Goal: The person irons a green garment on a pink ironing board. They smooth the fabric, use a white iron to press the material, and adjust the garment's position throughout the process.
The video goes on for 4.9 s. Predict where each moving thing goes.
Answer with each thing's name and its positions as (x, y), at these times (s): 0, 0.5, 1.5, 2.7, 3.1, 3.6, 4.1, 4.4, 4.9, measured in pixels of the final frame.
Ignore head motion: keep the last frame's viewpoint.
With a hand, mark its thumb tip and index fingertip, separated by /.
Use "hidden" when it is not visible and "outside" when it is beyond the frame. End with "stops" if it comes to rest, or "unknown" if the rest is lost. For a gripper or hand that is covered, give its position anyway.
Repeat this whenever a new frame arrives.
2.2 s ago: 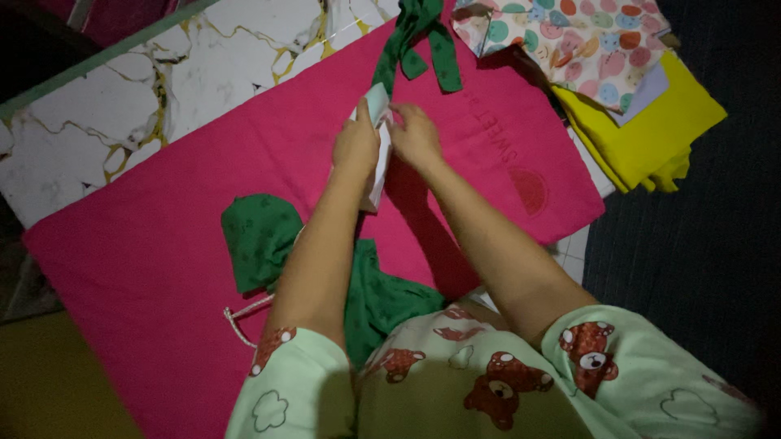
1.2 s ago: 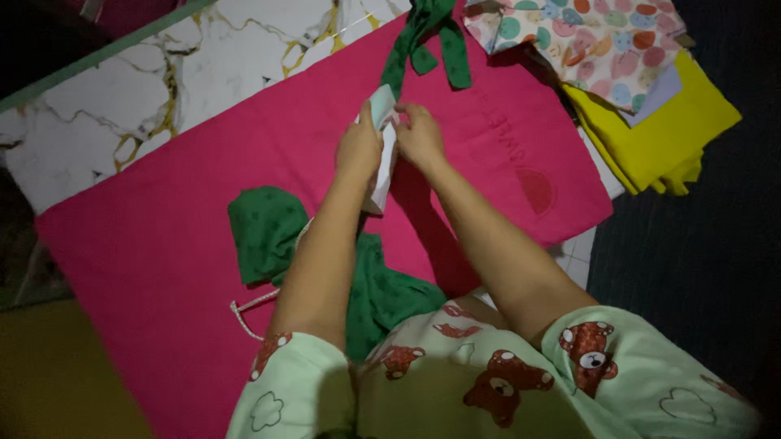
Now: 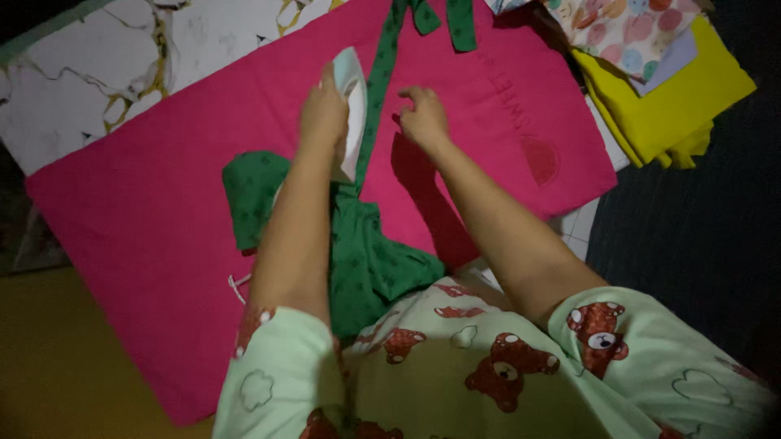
white and mint iron: (345, 113) (351, 120) (346, 112) (327, 112) (306, 116) (288, 124) (276, 127) (272, 132) (273, 133)
green garment with long sash: (350, 244) (350, 244) (350, 244) (353, 259) (345, 251) (333, 267) (330, 256) (329, 273) (333, 271)
left hand: (349, 85)/(328, 62) (352, 107)/(335, 71) (359, 109)/(340, 68) (348, 99)/(327, 57) (325, 86)/(296, 41) (307, 97)/(277, 52) (295, 105)/(264, 61) (294, 109)/(262, 65) (295, 111)/(264, 68)
right hand: (407, 109)/(402, 93) (410, 111)/(405, 97) (395, 110)/(391, 78) (360, 212)/(359, 204) (357, 188)/(368, 186) (331, 235)/(334, 227) (329, 206)/(341, 184) (312, 228)/(310, 235) (362, 157)/(370, 159)

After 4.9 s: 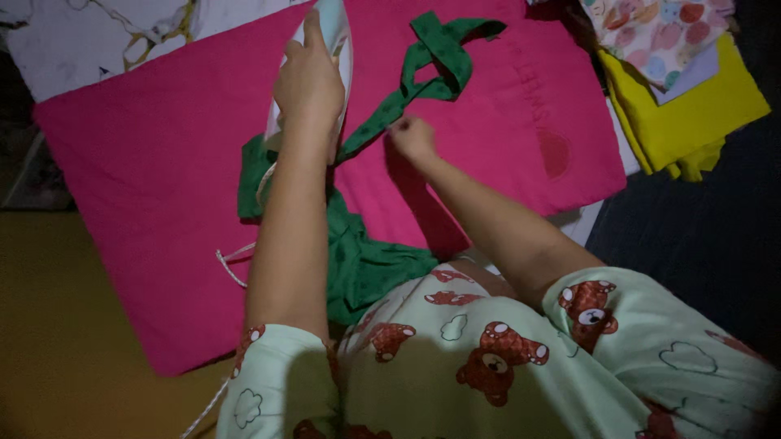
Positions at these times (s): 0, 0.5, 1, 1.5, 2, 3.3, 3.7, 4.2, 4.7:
white and mint iron: (312, 78) (336, 79) (370, 28) (316, 36) (323, 59) stops
green garment with long sash: (344, 238) (348, 236) (347, 247) (290, 222) (304, 232) (296, 216) (299, 215) (298, 217) (292, 227)
left hand: (332, 61)/(306, 8) (344, 66)/(321, 13) (341, 57)/(308, 9) (330, 78)/(287, 64) (381, 98)/(344, 99) (398, 67)/(406, 71) (430, 79)/(435, 90) (451, 71)/(440, 53) (469, 61)/(458, 40)
right hand: (389, 124)/(396, 128) (435, 89)/(441, 80) (455, 90)/(465, 64) (431, 98)/(434, 77) (437, 98)/(436, 80) (444, 95)/(457, 79) (448, 103)/(446, 80) (469, 98)/(471, 82) (461, 89)/(469, 69)

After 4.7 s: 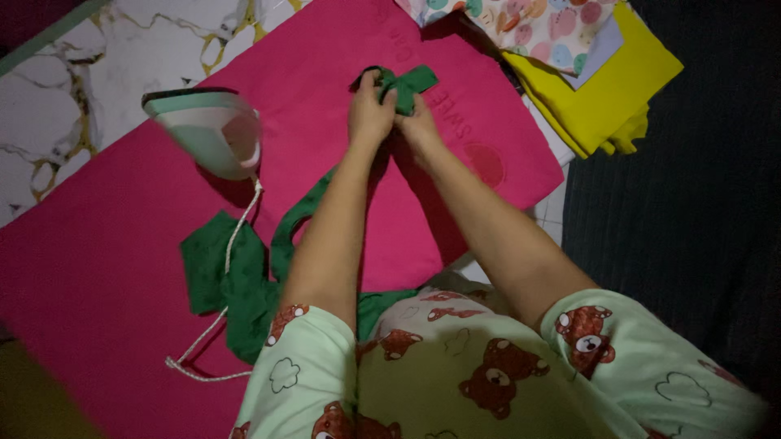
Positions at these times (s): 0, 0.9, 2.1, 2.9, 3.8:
green garment with long sash: (254, 278) (244, 297) (228, 307) (241, 291) (313, 269)
left hand: (393, 88)/(379, 72) (427, 127)/(410, 90) (403, 98)/(408, 96) (380, 132)/(364, 126) (302, 172)/(292, 181)
right hand: (392, 114)/(397, 95) (426, 94)/(417, 89) (429, 89)/(422, 92) (397, 133)/(396, 138) (326, 168)/(319, 184)

